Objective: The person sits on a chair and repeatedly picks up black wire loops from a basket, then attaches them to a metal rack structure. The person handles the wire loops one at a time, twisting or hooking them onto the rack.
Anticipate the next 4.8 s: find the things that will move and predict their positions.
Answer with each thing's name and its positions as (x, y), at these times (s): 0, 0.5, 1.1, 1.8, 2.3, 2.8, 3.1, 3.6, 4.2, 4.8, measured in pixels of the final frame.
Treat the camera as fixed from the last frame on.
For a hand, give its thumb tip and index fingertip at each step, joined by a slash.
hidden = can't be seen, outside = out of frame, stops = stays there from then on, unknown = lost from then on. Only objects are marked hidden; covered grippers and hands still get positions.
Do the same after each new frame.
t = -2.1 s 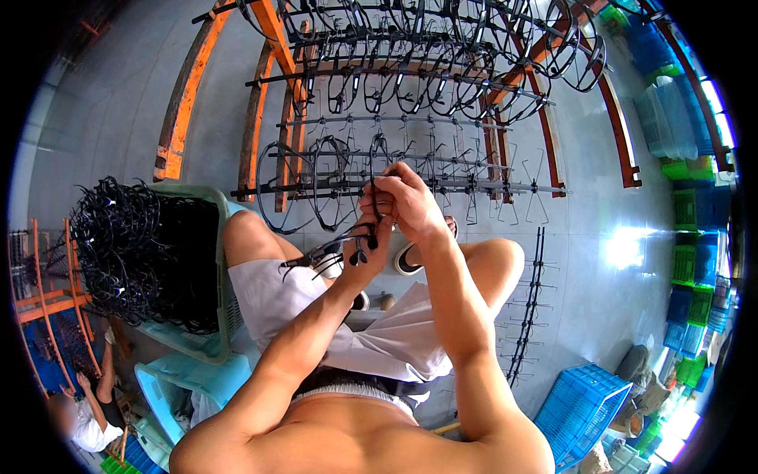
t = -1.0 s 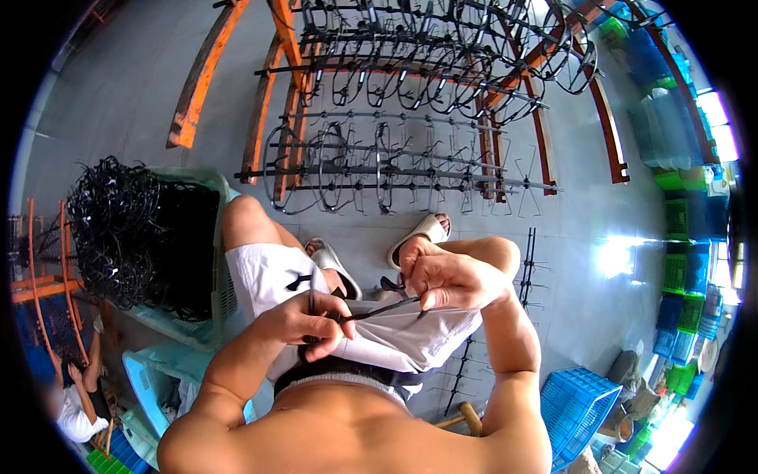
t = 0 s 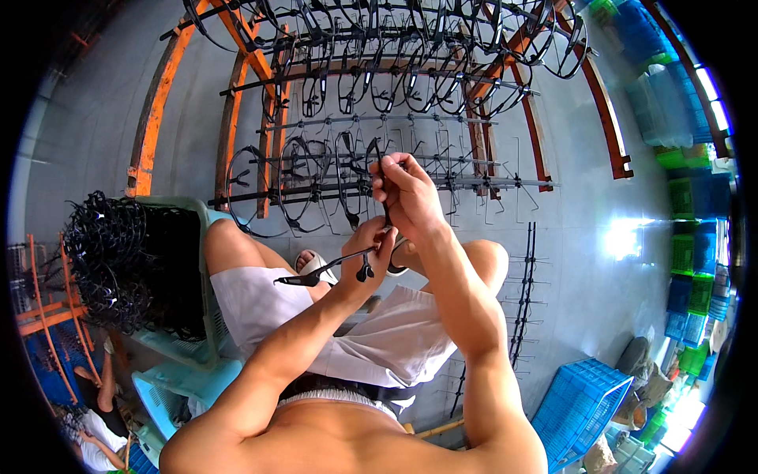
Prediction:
black wire loop: (381, 184) (392, 182) stops
black wire loop: (332, 264) (330, 255) (338, 250) (373, 294) (507, 243) (436, 178) (445, 178) stops
left hand: (391, 234)/(381, 214) (396, 232)/(391, 224) (399, 229)/(397, 223) (397, 311)/(399, 309) (374, 267)/(362, 238) (440, 234)/(437, 219) (440, 230)/(436, 215) (446, 227)/(438, 222) (451, 224)/(438, 231) (444, 218)/(443, 223)
right hand: (391, 158)/(393, 161) (389, 162)/(394, 162) (392, 176)/(398, 178) (378, 277)/(360, 251) (511, 234)/(494, 229) (445, 163)/(434, 170) (453, 165)/(441, 171) (450, 172)/(440, 180) (451, 177)/(442, 185) (459, 160)/(459, 180)

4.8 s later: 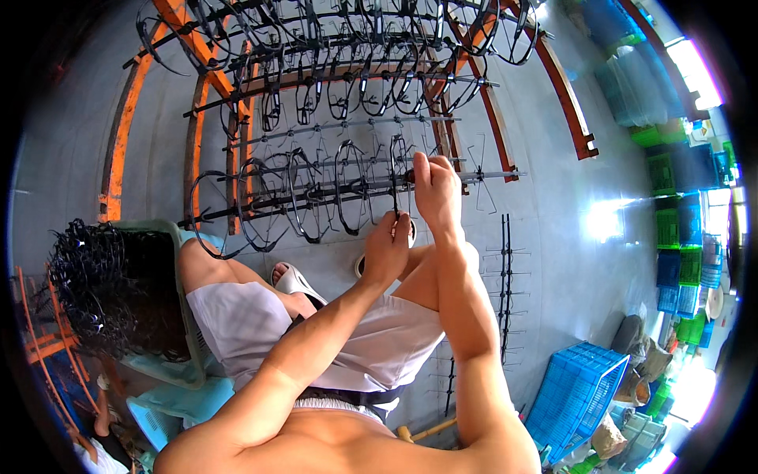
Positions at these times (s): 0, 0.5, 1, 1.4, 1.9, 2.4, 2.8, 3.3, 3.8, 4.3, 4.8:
black wire loop: hidden hidden hidden (163, 300) (137, 322) (232, 342) (326, 332) (544, 211) (470, 158) (454, 181) (441, 165)
black wire loop: hidden hidden hidden (160, 301) (133, 330) (220, 346) (301, 331) (348, 397) (319, 343) (339, 256) (347, 252)
black wire loop: hidden hidden hidden (160, 301) (133, 330) (218, 347) (295, 332) (348, 397) (319, 343) (336, 259) (340, 261)
left hand: (406, 216)/(407, 221) (421, 236)/(411, 225) (178, 309)/(169, 312) (169, 322)/(161, 320) (127, 347)/(114, 335) (188, 340)/(186, 317) (296, 331)/(301, 326) (321, 419)/(317, 411) (344, 400)/(365, 394) (403, 239)/(399, 222) (410, 222)/(392, 207)
right hand: (415, 157)/(418, 177) (417, 133)/(412, 138) (441, 120)/(443, 126) (223, 277)/(210, 259) (151, 314)/(144, 303) (252, 273)/(226, 308) (337, 313)/(321, 321) (563, 225)/(555, 215) (490, 170)/(487, 159) (480, 180)/(479, 175) (444, 155)/(445, 154)

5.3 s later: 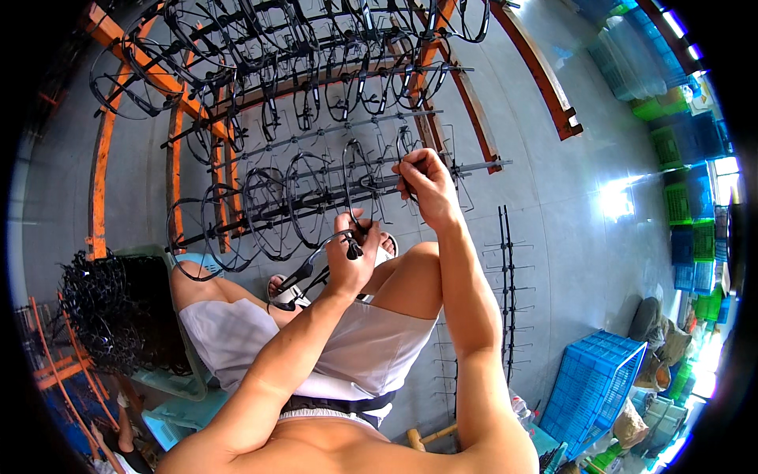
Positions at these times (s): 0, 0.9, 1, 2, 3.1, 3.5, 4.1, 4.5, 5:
black wire loop: (314, 261) (309, 253) (308, 254) (361, 359) (449, 172) (445, 165) stops
black wire loop: (310, 273) (306, 266) (305, 268) (344, 361) (329, 265) (327, 256) stops
left hand: (378, 225)/(363, 215) (373, 216)/(356, 202) (374, 217)/(358, 202) (352, 368)/(367, 376) (383, 247)/(360, 231) (375, 228)/(362, 232) stops
right hand: (405, 163)/(407, 161) (413, 164)/(411, 166) (412, 162)/(410, 163) (387, 353)/(344, 321) (446, 154)/(442, 161) (443, 149)/(439, 155) (442, 148)/(440, 154) (449, 146)/(445, 152) (443, 156)/(442, 159)

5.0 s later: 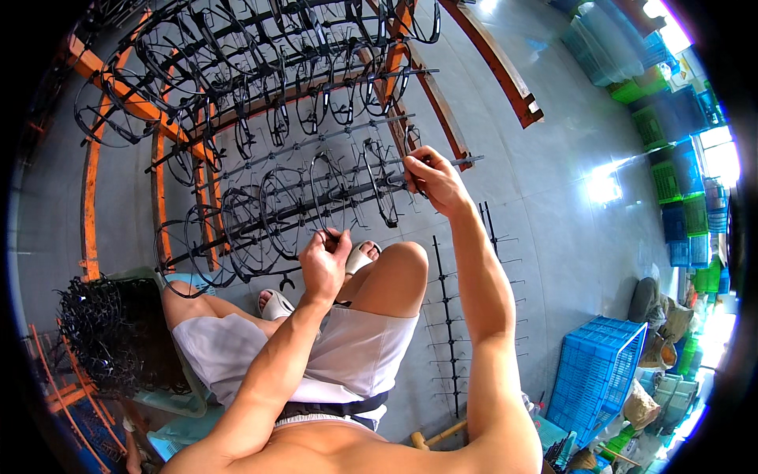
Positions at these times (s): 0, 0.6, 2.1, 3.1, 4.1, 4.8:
black wire loop: (413, 164) (420, 177) (421, 187) (421, 187) hidden hidden
black wire loop: (306, 267) (301, 268) (325, 363) (536, 173) (422, 164) (430, 168)
left hand: (345, 232)/(337, 239) (340, 229)/(331, 237) (356, 379)/(365, 367) (348, 263)/(337, 233) (367, 236)/(366, 230) (367, 220)/(365, 213)
right hand: (409, 158)/(409, 162) (424, 178)/(421, 183) (451, 215)/(478, 202) (547, 223)/(526, 213) (454, 147)/(438, 152) (461, 191)/(453, 181)

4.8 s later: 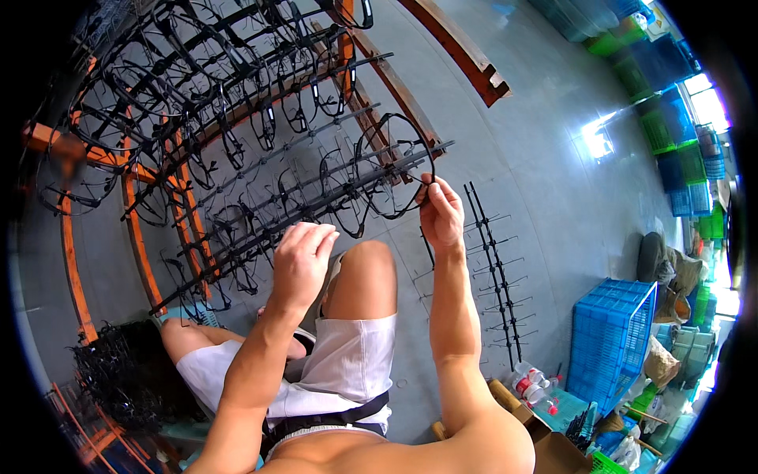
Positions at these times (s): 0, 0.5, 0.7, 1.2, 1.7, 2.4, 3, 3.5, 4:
black wire loop: hidden hidden hidden (165, 363) (173, 360) (379, 179) (354, 179) stops
black wire loop: hidden hidden hidden hidden hidden hidden (182, 345) (240, 240) (233, 236)
bunch of black wire loops: hidden hidden hidden hidden hidden (156, 400) (182, 348) (233, 247) (228, 243)
left hand: (332, 236)/(329, 229) (338, 250)/(333, 246) (240, 304)/(227, 297) (177, 376)/(183, 378) (152, 396)/(144, 401) (145, 392)/(141, 389) (228, 373)/(205, 364) (290, 272)/(282, 271) (286, 257)/(272, 255)
right hand: (434, 184)/(424, 174) (456, 176)/(451, 159) (473, 176)/(490, 162) (234, 351)/(226, 338) (169, 369)/(172, 372) (444, 179)/(431, 183) (385, 158)/(377, 168) (374, 157)/(366, 169) (389, 202)/(376, 183)

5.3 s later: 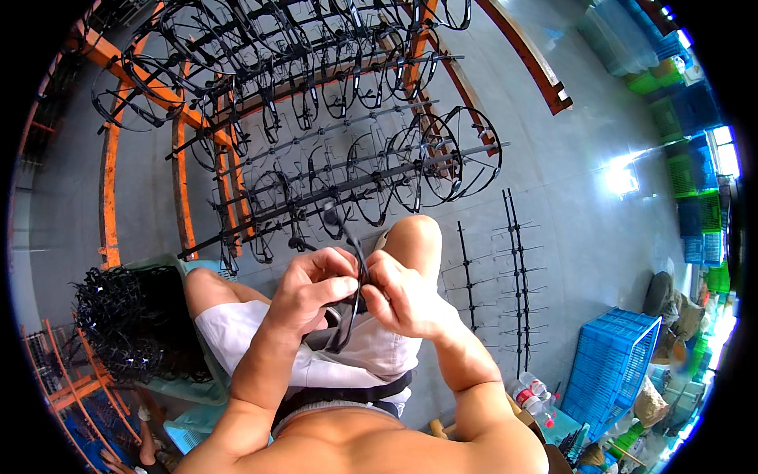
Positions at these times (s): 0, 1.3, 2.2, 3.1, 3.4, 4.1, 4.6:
black wire loop: (349, 273) (374, 167) (376, 169) (383, 173) (382, 172) stops
bunch of black wire loops: (338, 302) (297, 207) (300, 203) (293, 197) (294, 191) (286, 205) (345, 211)
left hand: (348, 287)/(349, 279) (353, 229)/(346, 231) (354, 228)/(347, 224) (353, 215)/(347, 212) (354, 211)/(349, 210) (330, 216)/(336, 212) (302, 269)/(295, 234)
right hand: (364, 292)/(377, 286) (396, 150)/(387, 155) (398, 151)/(388, 157) (413, 193)/(406, 183) (408, 205)/(406, 190) (389, 225)/(401, 200) (436, 248)/(419, 217)

